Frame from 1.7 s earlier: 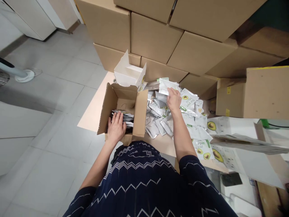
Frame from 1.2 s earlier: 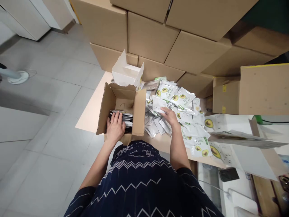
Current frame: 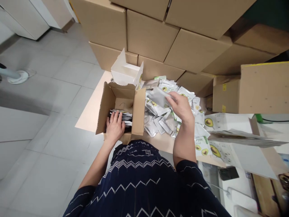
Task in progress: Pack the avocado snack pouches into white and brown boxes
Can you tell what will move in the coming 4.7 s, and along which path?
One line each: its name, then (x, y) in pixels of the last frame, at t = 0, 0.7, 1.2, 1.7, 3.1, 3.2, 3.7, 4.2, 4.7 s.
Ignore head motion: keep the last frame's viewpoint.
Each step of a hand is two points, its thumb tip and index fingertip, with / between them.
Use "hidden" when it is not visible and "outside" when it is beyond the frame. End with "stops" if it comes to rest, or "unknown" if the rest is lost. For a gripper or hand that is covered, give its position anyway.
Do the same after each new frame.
brown cardboard box: (121, 112) (121, 112) (121, 112) (121, 112) (121, 112) (121, 112) (121, 112) (120, 113) (123, 120)
avocado snack pouch: (159, 98) (120, 107) (122, 112) (122, 112) hidden hidden hidden hidden hidden
avocado snack pouch: hidden (159, 105) (159, 105) (159, 105) (164, 89) (159, 91) (121, 103) (123, 110) (125, 116)
left hand: (123, 121)/(121, 113) (123, 121)/(122, 113) (118, 117)/(117, 109) (121, 116)/(119, 108) (119, 116)/(119, 109) (119, 116)/(119, 109) (120, 116)/(119, 109) (122, 116)/(121, 109) (122, 122)/(121, 116)
right hand: (166, 97)/(164, 99) (122, 105)/(121, 104) (119, 116)/(122, 113) (118, 112)/(119, 111) (179, 94)/(169, 91) (174, 94)/(165, 90) (122, 100)/(122, 101) (121, 109)/(121, 110) (122, 115)/(123, 116)

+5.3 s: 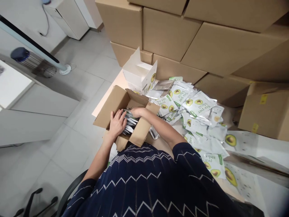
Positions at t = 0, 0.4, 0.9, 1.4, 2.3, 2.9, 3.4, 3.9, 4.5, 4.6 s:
avocado snack pouch: (167, 105) (167, 105) (167, 107) (167, 108) (130, 103) (131, 110) (132, 110) hidden hidden hidden
avocado snack pouch: hidden hidden hidden hidden hidden hidden hidden (164, 111) (163, 85) (141, 95)
left hand: (126, 119)/(126, 112) (127, 119)/(128, 111) (127, 119)/(129, 111) (127, 119)/(129, 112) (127, 119)/(129, 112) (127, 119)/(129, 111) (130, 118)/(132, 109) stops
right hand: (133, 116)/(132, 116) (132, 116)/(132, 116) (159, 97)/(155, 96) (158, 110)/(160, 103) (140, 105)/(135, 101) (132, 110)/(133, 112) (154, 90)/(150, 92) (162, 101)/(164, 104) (174, 98)/(178, 105) (156, 104)/(156, 108)

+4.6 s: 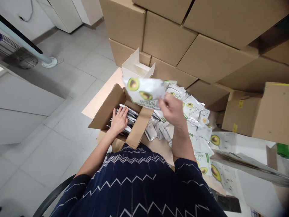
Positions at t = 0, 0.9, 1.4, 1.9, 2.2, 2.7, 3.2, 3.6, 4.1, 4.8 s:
avocado snack pouch: (144, 92) (129, 108) (130, 108) hidden hidden hidden hidden hidden hidden hidden
avocado snack pouch: hidden hidden hidden (161, 111) (169, 105) (142, 95) (130, 103) (129, 106) (129, 106) (131, 105)
right hand: (159, 101)/(159, 105) (131, 108)/(130, 109) (153, 95)/(148, 95) (159, 113)/(157, 110) (177, 108)/(174, 106) (159, 98)/(154, 94) (137, 102)/(134, 103) (131, 107)/(131, 106) (132, 108)/(131, 109) (136, 105)/(133, 106)

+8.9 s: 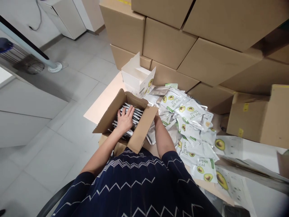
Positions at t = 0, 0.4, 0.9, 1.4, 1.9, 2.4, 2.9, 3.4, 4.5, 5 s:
silver-backed snack pouch: hidden hidden (164, 111) (152, 97) (133, 104) (135, 100) (134, 106) (132, 107) hidden hidden
left hand: (131, 119)/(134, 108) (131, 119)/(133, 108) (131, 119)/(134, 108) (131, 118)/(134, 108) (131, 118)/(134, 108) (131, 118)/(134, 108) (131, 119)/(134, 109) (131, 119)/(134, 109) (119, 122)/(124, 114) (98, 122)/(95, 117)

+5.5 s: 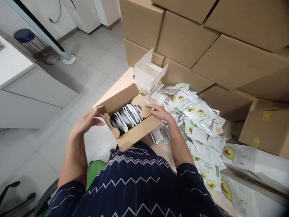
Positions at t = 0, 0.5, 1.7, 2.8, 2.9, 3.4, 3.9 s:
brown cardboard box: (129, 117) (129, 118) (126, 117) (126, 113) (124, 113) (118, 102) (136, 78)
white avocado-print box: (150, 75) (150, 75) (150, 75) (148, 73) (148, 73) (173, 89) (184, 113)
left hand: (99, 109)/(103, 107) (117, 144)/(121, 131) (114, 130)/(111, 121) (125, 130)/(122, 116) (125, 129)/(120, 115) (117, 116)/(113, 103) (126, 86)/(132, 73)
right hand: (150, 111)/(145, 105) (154, 119)/(148, 111) (141, 109)/(138, 101) unknown

